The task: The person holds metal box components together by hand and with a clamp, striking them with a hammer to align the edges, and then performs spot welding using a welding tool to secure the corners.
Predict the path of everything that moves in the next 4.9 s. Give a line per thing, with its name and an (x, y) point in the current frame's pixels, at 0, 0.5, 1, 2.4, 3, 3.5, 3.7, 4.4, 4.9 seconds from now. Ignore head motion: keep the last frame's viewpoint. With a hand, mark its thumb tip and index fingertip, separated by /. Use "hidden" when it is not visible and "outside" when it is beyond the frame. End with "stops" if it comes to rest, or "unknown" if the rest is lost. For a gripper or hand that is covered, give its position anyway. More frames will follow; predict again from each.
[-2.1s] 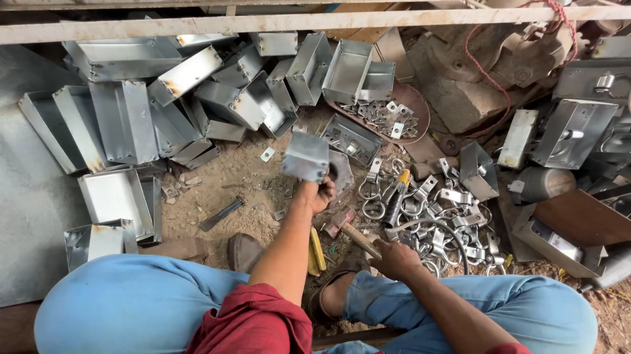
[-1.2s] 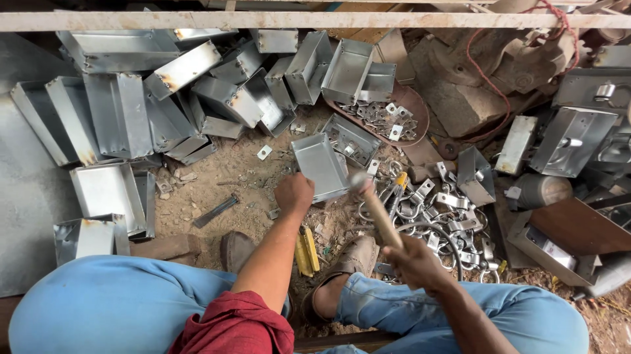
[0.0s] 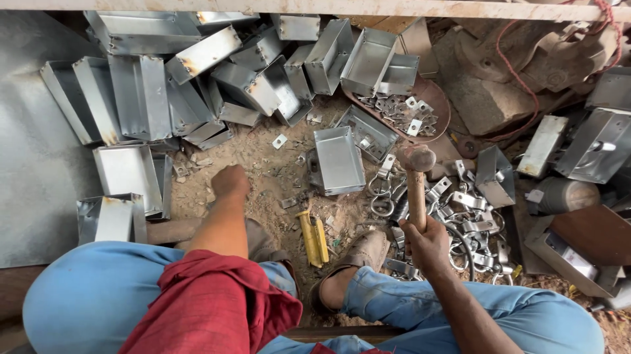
wooden-handled hammer: (416, 187) (408, 191) (406, 186) (404, 194) (405, 191) (405, 190) (426, 178) (362, 152) (451, 219)
dark steel chisel: (217, 202) (213, 206) (306, 122) (329, 140) (333, 141) (332, 144) (332, 145) (326, 157) (281, 124)
left hand: (240, 182)/(240, 183) (238, 186)/(237, 187) (309, 115)/(308, 114) (337, 153)/(327, 145) (342, 153)/(330, 145) (339, 157)/(330, 148) (341, 157)/(333, 148) (339, 170)/(333, 164) (299, 126)/(301, 132)
right hand: (401, 223)/(408, 232) (399, 225)/(403, 229) (393, 222)/(399, 230) (394, 230)/(399, 233) (392, 228)/(399, 235) (392, 228)/(399, 234) (417, 220)/(414, 226) (384, 182)/(375, 205) (419, 239)/(427, 248)

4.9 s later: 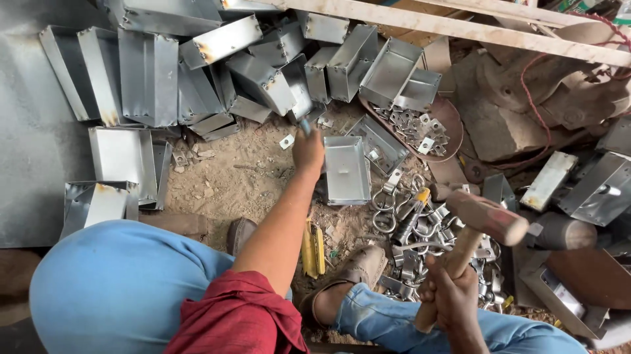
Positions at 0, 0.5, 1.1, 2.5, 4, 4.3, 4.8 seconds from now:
open galvanized metal box: (346, 170) (346, 172) (373, 142) (347, 170) (353, 175) stops
wooden-handled hammer: (465, 246) (448, 241) (450, 243) (448, 239) (446, 242) (446, 234) (413, 173)
dark steel chisel: (305, 127) (321, 161) hidden (319, 168) (350, 153) stops
left hand: (320, 130)/(319, 136) (328, 173)/(321, 174) (397, 150)/(404, 141) (332, 173)/(322, 177) (358, 164)/(349, 151) (356, 163)/(352, 155) (357, 164)/(352, 159)
right hand: (431, 262)/(438, 271) (421, 254)/(427, 264) (424, 253)/(430, 265) (425, 249)/(429, 259) (427, 252)/(426, 263) (423, 250)/(426, 258) (399, 208)/(412, 214)

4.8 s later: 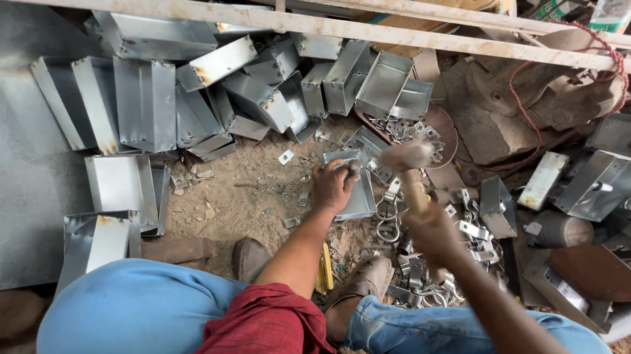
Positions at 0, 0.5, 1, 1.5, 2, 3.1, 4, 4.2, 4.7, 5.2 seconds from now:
open galvanized metal box: (352, 187) (349, 187) (349, 188) (347, 184) (344, 187) (347, 183) (348, 179) (348, 177) (351, 186) (344, 176)
wooden-handled hammer: (413, 185) (387, 174) (532, 194) (452, 184) (397, 177) (506, 204) (529, 134) (535, 116) (394, 244) (367, 260)
dark steel chisel: (353, 169) (349, 170) (342, 160) (347, 164) (341, 167) (347, 165) (354, 159) (355, 156) (349, 157) hidden
left hand: (357, 177)/(351, 173) (357, 180)/(351, 175) (351, 169)/(346, 163) (355, 176)/(350, 167) (352, 178)/(348, 169) (354, 175)/(352, 164) (356, 172)/(349, 164) (355, 170)/(350, 161) (354, 158)/(350, 155) (258, 173)/(250, 176)
right hand: (402, 220)/(416, 224) (384, 216)/(394, 220) (494, 239)/(495, 244) (442, 226)/(447, 236) (395, 212)/(402, 223) (388, 205)/(400, 206) (540, 215)/(535, 219) (439, 192)/(442, 196) (396, 278)/(404, 278) (380, 278)/(388, 269)

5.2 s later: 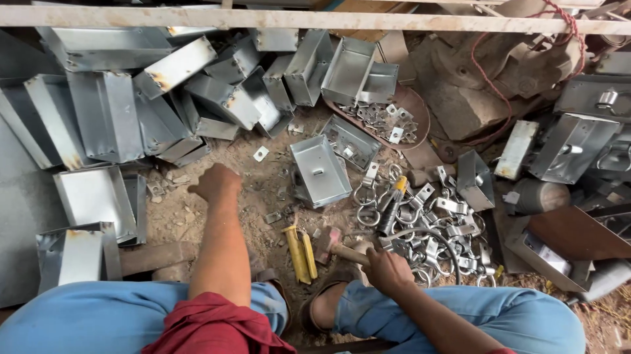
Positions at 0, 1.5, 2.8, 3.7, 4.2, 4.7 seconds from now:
wooden-handled hammer: (345, 252) (357, 258) stops
steel ring handle with bracket: hidden hidden (485, 185) (336, 231) (318, 172) (312, 172)
left hand: (233, 177)/(227, 180) (291, 180)/(280, 173) (302, 246)/(303, 230) (330, 233)/(318, 255) (311, 170)/(303, 181) (300, 158)/(296, 167)
right hand: (364, 268)/(371, 258) (432, 223)/(435, 229) (480, 187)/(482, 189) (358, 228)/(367, 206) (325, 180)/(329, 176) (317, 175)/(325, 175)

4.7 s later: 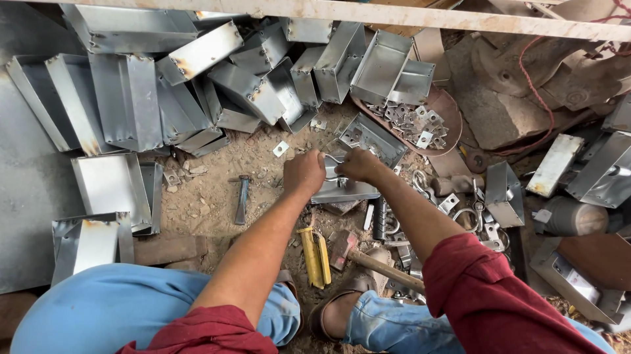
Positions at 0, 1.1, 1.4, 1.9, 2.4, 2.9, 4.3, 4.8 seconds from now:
wooden-handled hammer: (373, 264) (363, 255) (364, 259) (413, 211) (405, 166) (404, 166) (377, 179) (391, 156)
left hand: (322, 154)/(317, 163) (323, 162)/(325, 171) (325, 165)/(327, 170) (334, 162)/(329, 161) (333, 162)/(327, 161) (332, 163)/(326, 164) (329, 160)/(323, 171) (327, 159)/(319, 168)
right hand: (338, 172)/(346, 173) (368, 257)/(375, 245) (384, 276)/(390, 268) (434, 244)/(429, 262) (409, 199)/(397, 221) (412, 203)/(400, 222) (383, 200)/(379, 221) (400, 189)/(394, 213)

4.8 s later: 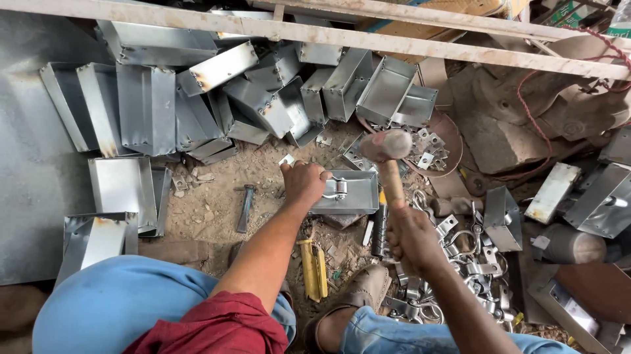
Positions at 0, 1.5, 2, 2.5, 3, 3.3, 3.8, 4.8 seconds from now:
wooden-handled hammer: (390, 173) (364, 197) (391, 230) (434, 225) (442, 227) (442, 227) (400, 223) (369, 164)
steel ring handle with bracket: (336, 188) (331, 191) (338, 190) (359, 194) (349, 191) (344, 191) (337, 193) (339, 190)
left hand: (329, 174)/(321, 182) (326, 177)/(316, 184) (333, 177)/(332, 175) (365, 187)/(356, 192) (392, 201)/(373, 207) (374, 208)/(362, 209) (353, 225)/(341, 214) (347, 220)/(338, 210)
right hand: (398, 205)/(391, 228) (372, 220)/(371, 242) (400, 252)/(391, 273) (438, 249)/(425, 267) (445, 252)/(432, 269) (447, 249)/(434, 270) (409, 248)/(398, 268) (375, 198)/(373, 214)

